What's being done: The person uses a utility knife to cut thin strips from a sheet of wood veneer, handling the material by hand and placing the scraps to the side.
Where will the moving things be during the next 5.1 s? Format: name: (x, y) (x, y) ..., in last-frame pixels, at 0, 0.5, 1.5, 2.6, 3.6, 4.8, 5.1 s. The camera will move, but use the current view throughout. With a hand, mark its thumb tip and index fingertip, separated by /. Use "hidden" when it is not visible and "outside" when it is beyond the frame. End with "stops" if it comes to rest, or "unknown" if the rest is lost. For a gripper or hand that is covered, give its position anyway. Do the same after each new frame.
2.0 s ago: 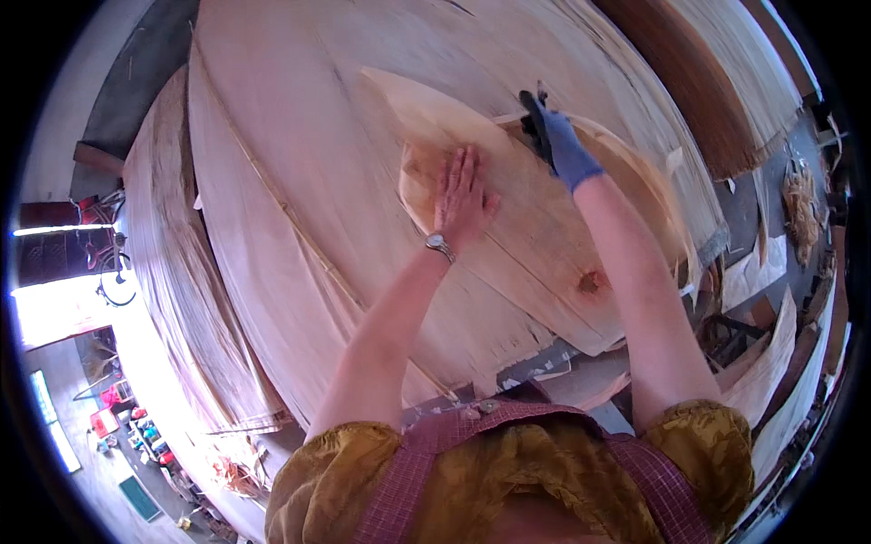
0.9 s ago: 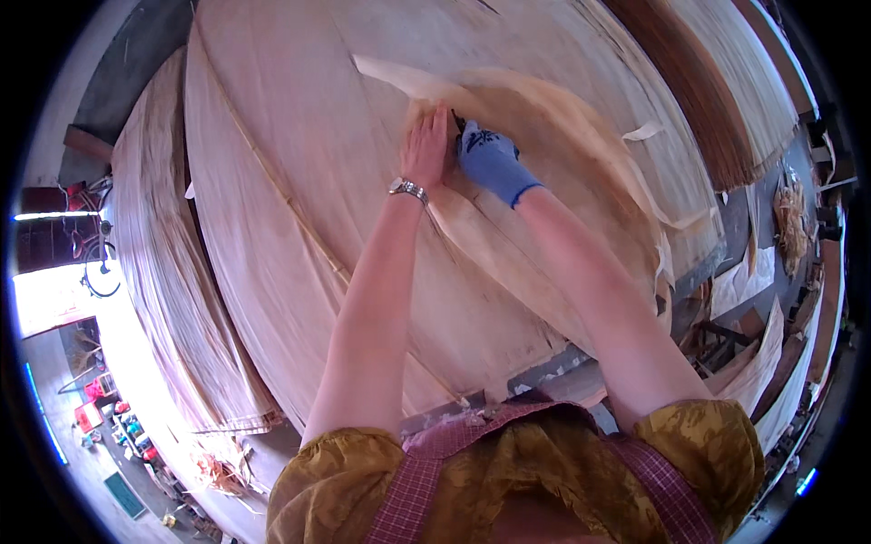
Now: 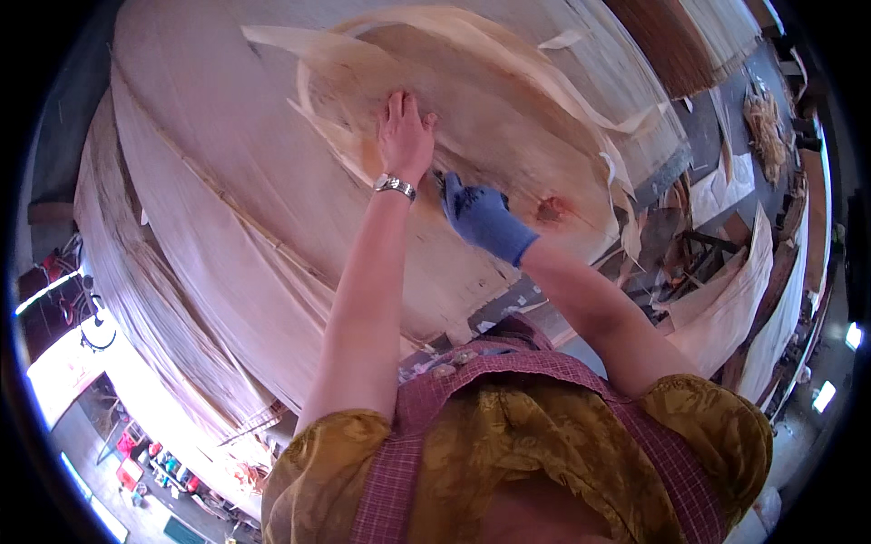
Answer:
utility knife: (441, 182) (561, 192) (389, 67) (596, 211) (498, 136) (718, 287) (717, 285)
curled veneer sheet offcuts: (463, 136) (463, 136) (463, 136) (463, 136) (460, 138) (657, 305) (623, 313)
left hand: (433, 116)/(416, 96) (432, 115)/(419, 87) (401, 94)/(361, 33) (474, 140)/(468, 77) (351, 157)/(317, 149) (516, 179)/(515, 155) (493, 171)/(493, 145)
right hand: (455, 204)/(457, 183) (584, 200)/(577, 190) (397, 71)/(397, 63) (596, 222)/(610, 209) (508, 153)/(513, 144) (692, 318)/(694, 308) (644, 304)/(643, 297)

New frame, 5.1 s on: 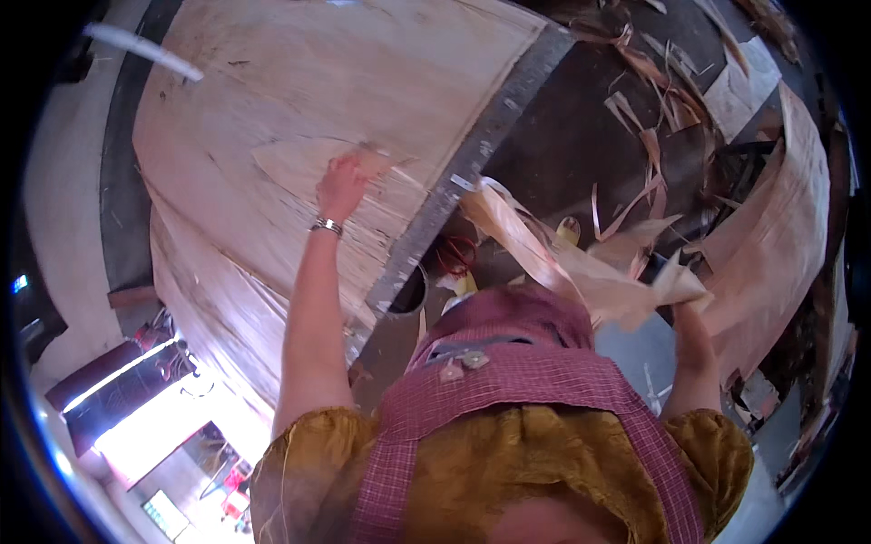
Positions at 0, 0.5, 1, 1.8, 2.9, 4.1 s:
utility knife: (711, 186) (718, 185) (723, 184) (495, 202) (640, 140) (819, 106)
curled veneer sheet offcuts: (592, 265) (543, 220) (533, 202) (533, 202) (558, 193) (646, 168)
short white tape strip: (465, 184) (465, 184) (465, 184) (465, 185) (615, 169) (764, 108)
left hand: (361, 175)/(356, 155) (356, 188)/(348, 163) (361, 188)/(353, 166) (364, 185)/(355, 161) (602, 184)/(600, 169) (684, 155)/(690, 148)
right hand: (636, 248)/(636, 240) (576, 252)/(570, 248) (713, 188)/(715, 175) (503, 206)/(506, 195) (623, 166)/(617, 147) (792, 96)/(787, 80)

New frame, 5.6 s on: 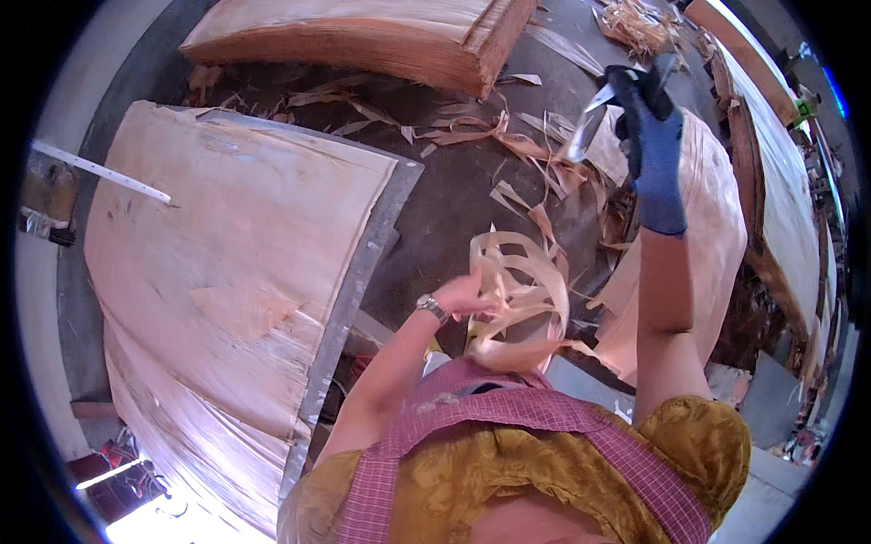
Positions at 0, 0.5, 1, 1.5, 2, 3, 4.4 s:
utility knife: (656, 84) (575, 70) (351, 112) (281, 241) (301, 277) (316, 255) (181, 275)
curled veneer sheet offcuts: (517, 299) (501, 256) (501, 256) (501, 256) (501, 256) (501, 256) hidden
short white tape strip: (585, 122) (511, 131) (354, 151) (268, 271) (303, 303) (315, 291) (185, 293)
left hand: (495, 301)/(486, 295) (483, 174)/(479, 165) (367, 159)/(368, 163) (264, 269)/(271, 267) (294, 316)/(299, 322) (330, 309)/(307, 296) (223, 294)/(208, 293)
right hand: (623, 77)/(616, 70) (535, 84)/(533, 74) (341, 141)/(335, 123) (285, 264)/(294, 265) (306, 290)/(315, 285) (326, 267)/(336, 268) (188, 283)/(193, 281)

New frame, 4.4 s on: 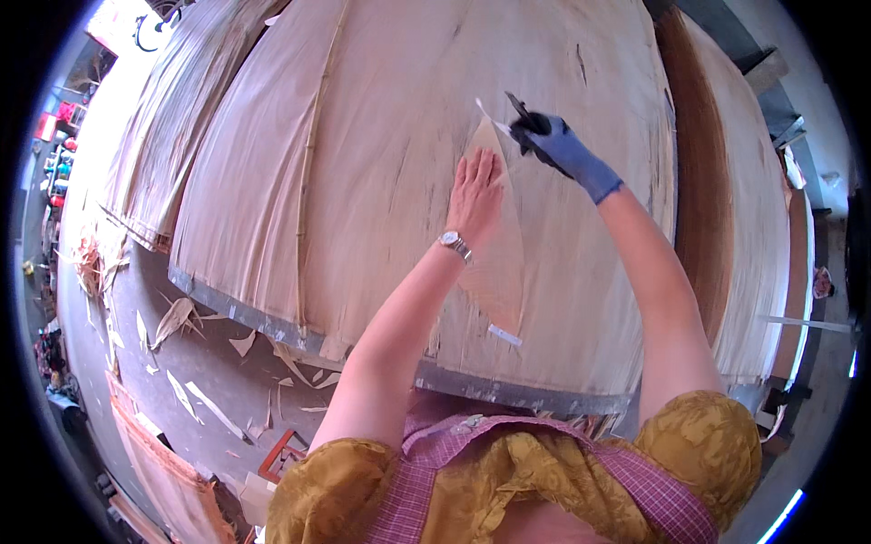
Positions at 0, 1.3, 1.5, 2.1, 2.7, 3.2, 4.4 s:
utility knife: (524, 114) (537, 164) (516, 175) (524, 185) (523, 183) (527, 184) (582, 380)
short white tape strip: (493, 117) (475, 120) (490, 124) (487, 125) (486, 123) (487, 125) (499, 132)
left hand: (497, 187)/(494, 157) (487, 149)/(496, 122) (482, 134)/(483, 107) (456, 126)/(458, 126) (452, 132)/(455, 122) (455, 117)/(438, 107) (642, 276)/(655, 233)
right hand: (515, 131)/(514, 133) (528, 181)/(525, 178) (509, 195)/(517, 195) (509, 203)/(536, 196) (507, 202)/(533, 194) (510, 201)/(535, 196) (577, 373)/(570, 374)

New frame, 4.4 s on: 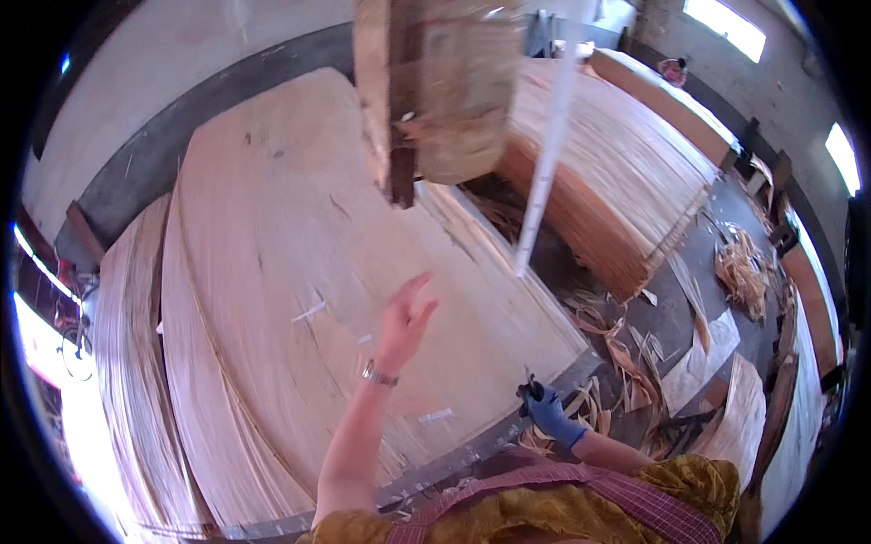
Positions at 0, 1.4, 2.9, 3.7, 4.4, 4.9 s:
utility knife: (532, 386) (661, 376) (560, 477) (415, 486) (506, 490) (656, 453)
long white perforated tape strip: (548, 150) (624, 235) (488, 506) (358, 508) (483, 478) (622, 401)
left hand: (436, 310)/(423, 279) (686, 334)/(690, 340) (413, 511)/(409, 514) (319, 534)/(315, 539) (499, 495)/(491, 489) (561, 327)/(559, 315)
right hand: (521, 387)/(520, 392) (651, 389)/(666, 372) (555, 483)/(556, 472) (400, 485)/(407, 480) (504, 499)/(496, 490) (653, 452)/(651, 452)

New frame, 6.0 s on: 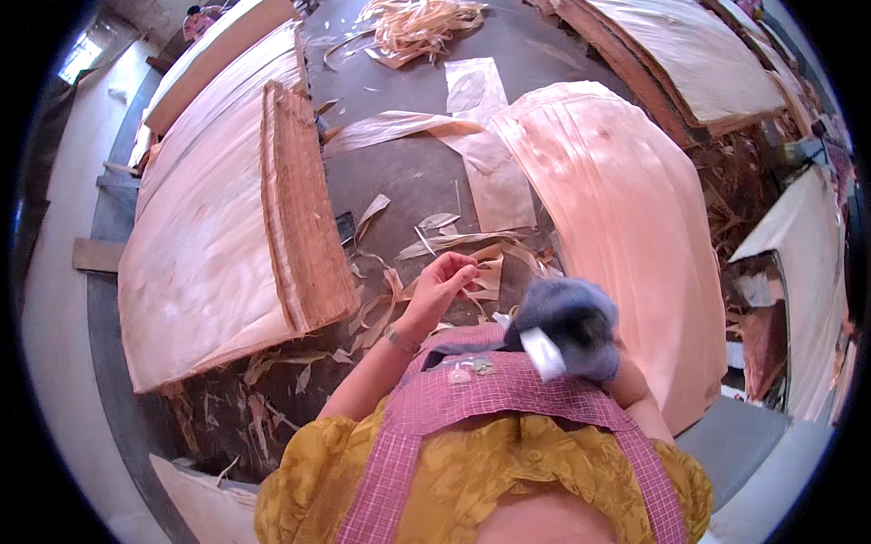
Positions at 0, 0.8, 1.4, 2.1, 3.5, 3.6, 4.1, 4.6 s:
utility knife: (588, 326) (393, 27) (458, 124) (445, 93) hidden hidden hidden hidden
long white perforated tape strip: (543, 354) (542, 269) (497, 240) (497, 240) (497, 240) (497, 240) (497, 240) hidden
long wide veneer strip: (415, 128) (415, 128) (415, 128) (400, 108) outside outside outside (501, 55)
left hand: (473, 266)/(476, 265) (404, 113)/(407, 116) (426, 172)/(416, 175) (420, 180)/(409, 184) (557, 42)/(567, 62) (584, 67)/(593, 95) (535, 30)/(542, 34) (397, 80)/(402, 80)
right hand: (538, 330)/(523, 313) (385, 20)/(388, 25) (457, 122)/(458, 125) (446, 95)/(445, 89) outside unknown

